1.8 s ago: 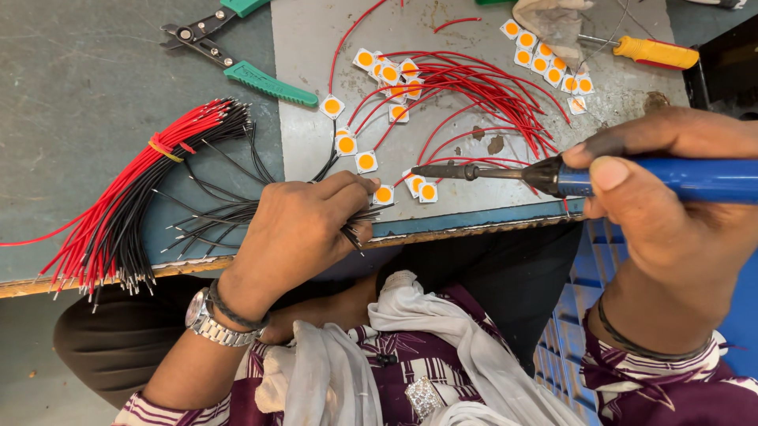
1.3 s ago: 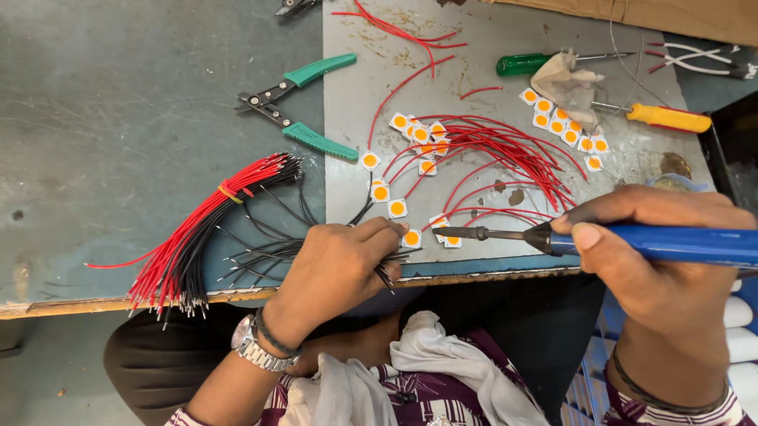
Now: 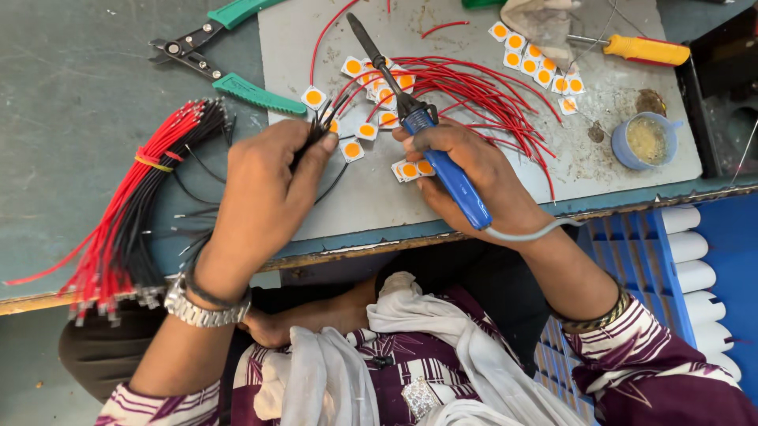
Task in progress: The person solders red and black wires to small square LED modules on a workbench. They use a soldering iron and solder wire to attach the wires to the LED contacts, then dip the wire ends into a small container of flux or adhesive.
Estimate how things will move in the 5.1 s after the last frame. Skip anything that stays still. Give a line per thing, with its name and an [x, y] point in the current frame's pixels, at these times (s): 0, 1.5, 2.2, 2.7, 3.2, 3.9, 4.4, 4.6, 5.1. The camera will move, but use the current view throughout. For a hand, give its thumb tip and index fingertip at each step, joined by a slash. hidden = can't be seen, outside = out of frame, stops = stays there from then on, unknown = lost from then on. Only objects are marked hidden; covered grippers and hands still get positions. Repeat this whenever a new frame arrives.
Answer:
blue soldering iron: [423, 128] [386, 148] [397, 152] [585, 172] [538, 200] [546, 199] [530, 207] [521, 217] [569, 180]
small bunch of black wires: [251, 189] [259, 220] [265, 221] stops
square LED module with red lead: [409, 170] [371, 197] [381, 195] stops
left hand: [330, 141]/[315, 146] [353, 223]/[350, 211] [360, 229]/[360, 202] [367, 231]/[355, 214] [367, 228]/[357, 213] stops
right hand: [422, 183]/[418, 145] [386, 204]/[382, 168] [392, 200]/[388, 165] [598, 163]/[580, 153] [503, 193]/[500, 182] [504, 191]/[502, 184] [480, 201]/[479, 196] [472, 214]/[479, 210] [542, 169]/[534, 153]

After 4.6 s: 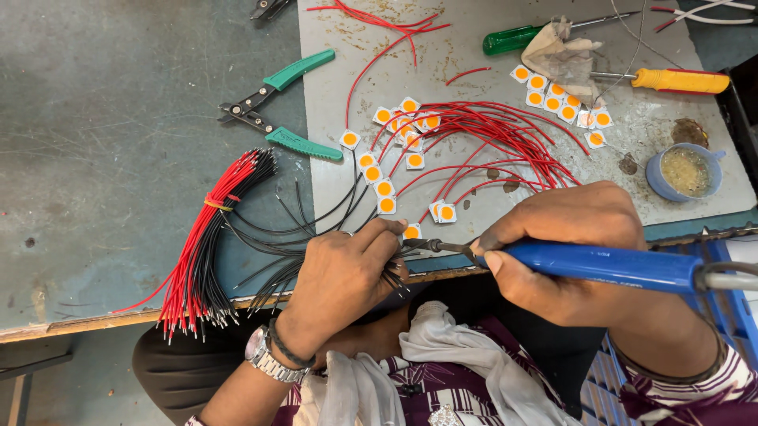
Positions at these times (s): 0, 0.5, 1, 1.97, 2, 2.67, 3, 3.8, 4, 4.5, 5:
blue soldering iron: [545, 258] [595, 221] [469, 165] [478, 164] [482, 165] [484, 182] [465, 188] [443, 190] [470, 187] [607, 235] [582, 226]
small bunch of black wires: [308, 253] [312, 253] [297, 252] [314, 251] [314, 251] [322, 248] [322, 246] stops
square LED module with red lead: [411, 233] [411, 234] [398, 205] [398, 197] stops
square LED module with red lead: [445, 213] [445, 213] [445, 213] [430, 217] stops
square LED module with red lead: [436, 211] [436, 211] [436, 211] hidden hidden hidden [465, 219] stops
left hand: [398, 263]/[394, 240] [400, 261]/[394, 243] [379, 232]/[367, 226] [397, 238]/[391, 226] [397, 240]/[395, 227] [398, 249]/[399, 237] [403, 247]/[403, 239] [403, 253]/[407, 233] [404, 258]/[412, 228] [408, 252]/[406, 236] [411, 251]/[409, 231]
right hand: [495, 254]/[503, 249] [565, 211]/[559, 193] [449, 241]/[457, 186] [447, 210]/[465, 181] [449, 208]/[469, 180] [462, 228]/[471, 198] [452, 227]/[452, 203] [436, 235]/[430, 204] [456, 217]/[455, 189] [606, 223]/[597, 217] [543, 217]/[544, 210]

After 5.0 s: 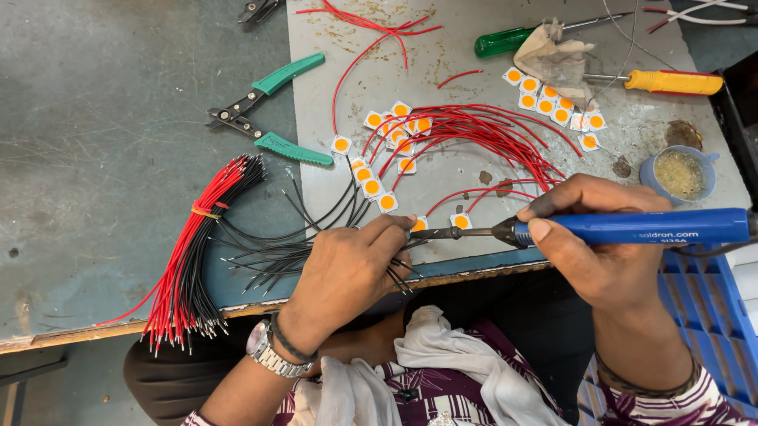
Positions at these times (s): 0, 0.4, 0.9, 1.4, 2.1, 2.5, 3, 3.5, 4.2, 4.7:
blue soldering iron: [574, 230] [579, 241] [571, 241] [587, 245] [560, 179] [483, 182] [470, 183] [460, 190] [470, 196] [636, 205]
small bunch of black wires: [316, 248] [316, 250] [315, 247] [318, 248] [316, 254] [295, 249] [316, 256] [319, 258] [321, 252] [325, 253]
square LED module with red lead: [418, 225] [419, 226] [418, 224] [418, 226] [417, 227] [384, 168] [392, 179] stops
square LED module with red lead: [461, 221] [461, 221] [461, 221] [461, 221] [461, 221] [457, 220] [438, 231] [431, 234] stops
left hand: [403, 255]/[400, 235] [405, 258]/[399, 242] [406, 254]/[401, 236] [406, 259]/[399, 239] [405, 254]/[399, 244] [373, 208]/[368, 194] [398, 255]/[412, 227] [406, 264]/[404, 253] [407, 258]/[407, 241] [414, 268]/[408, 244]
right hand: [534, 221]/[536, 214] [539, 235]/[541, 221] [524, 234]/[526, 220] [529, 235]/[537, 223] [534, 212]/[538, 177] [462, 227]/[468, 192] [454, 234]/[458, 194] [446, 239]/[448, 198] [453, 235]/[454, 199] [653, 221]/[643, 191]

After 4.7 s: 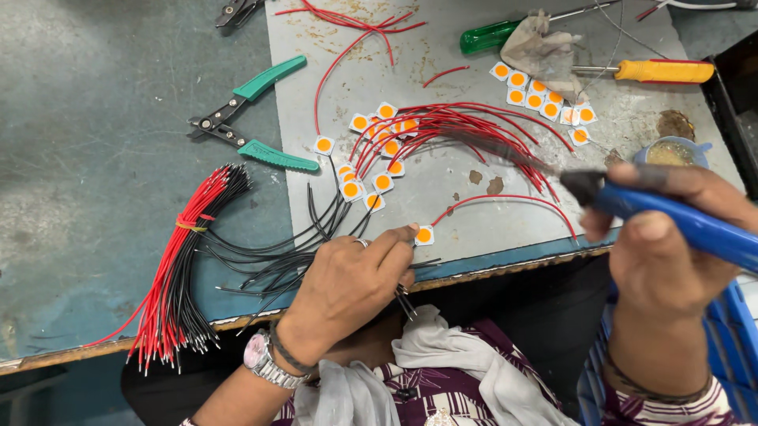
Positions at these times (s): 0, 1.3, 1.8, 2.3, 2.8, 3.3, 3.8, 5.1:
blue soldering iron: [628, 204] [581, 264] [623, 245] [597, 245] [573, 242] [593, 237] [587, 177] hidden
small bunch of black wires: [316, 260] [320, 262] [316, 264] [320, 260] [320, 260] [320, 260] [312, 262] [235, 206]
square LED module with red lead: [423, 235] [425, 239] [424, 243] [423, 239] [423, 240] [422, 240] [410, 214] [410, 214]
left hand: [407, 271]/[400, 248] [409, 263]/[402, 247] [405, 261]/[397, 252] [404, 263]/[398, 254] [403, 265]/[395, 252] [407, 270]/[395, 254] [387, 255]/[385, 244] [231, 198]/[272, 218]
right hand: [644, 220]/[634, 188] [521, 257]/[523, 248] [576, 236]/[574, 220] [546, 238]/[538, 229] [523, 242]/[518, 233] [546, 231]/[538, 225] [593, 201]/[584, 153] outside

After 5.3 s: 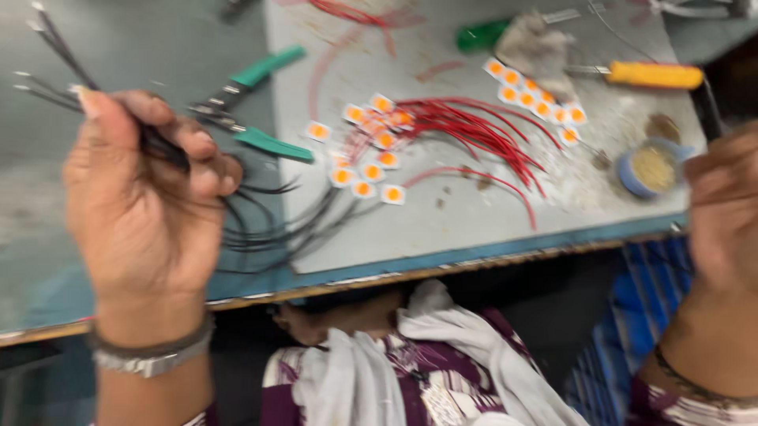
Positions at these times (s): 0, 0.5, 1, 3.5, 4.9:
small bunch of black wires: [154, 142] [7, 409] [219, 244] hidden [280, 214]
square LED module with red lead: [393, 194] hidden hidden outside hidden
bunch of LED modules with red and black leads: [341, 169] [334, 173] [342, 170] outside hidden
bunch of LED modules with red leads: [423, 121] [423, 121] [423, 121] [430, 118] [421, 142]
left hand: [75, 119]/[151, 150] [63, 387]/[107, 329] [315, 228]/[293, 211] outside [321, 194]/[311, 192]
right hand: [687, 173]/[702, 138] [341, 215]/[281, 194] [323, 203]/[309, 188] [374, 174]/[359, 119] [356, 184]/[345, 132]

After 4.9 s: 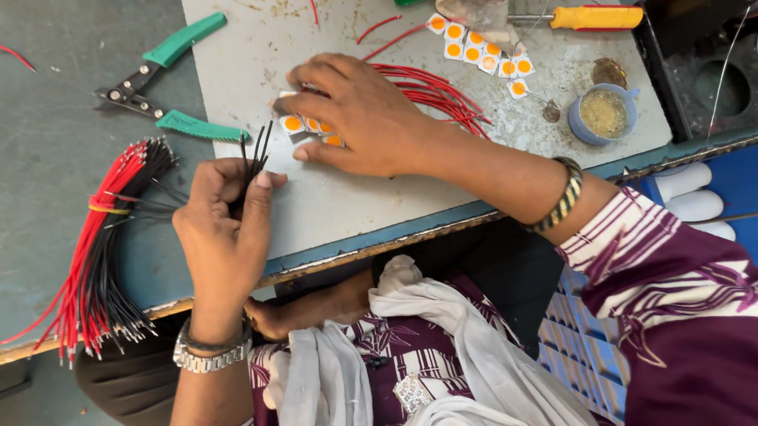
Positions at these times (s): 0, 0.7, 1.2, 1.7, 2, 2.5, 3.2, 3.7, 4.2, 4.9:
small bunch of black wires: [219, 201] [222, 209] [225, 218] [241, 230] [251, 241] [253, 246] [248, 244] [242, 242] stops
bunch of LED modules with red leads: [367, 109] [391, 139] [387, 131] [382, 138] [384, 136] [386, 138] [391, 144] stops
left hand: [263, 174]/[252, 174] [279, 191]/[270, 196] [280, 210]/[276, 204] [299, 235]/[293, 222] [317, 250]/[300, 244] [320, 250]/[303, 240] [323, 256]/[305, 235] [320, 249]/[303, 236] [322, 240]/[307, 220] [323, 247]/[307, 215]
right hand: [303, 161]/[283, 105] [336, 231]/[320, 186] [343, 235]/[313, 201] [340, 213]/[308, 168] [337, 211]/[301, 169] [338, 216]/[306, 156] [482, 180]/[513, 116] [643, 171]/[643, 174] [670, 176]/[667, 182] [671, 173]/[660, 183]

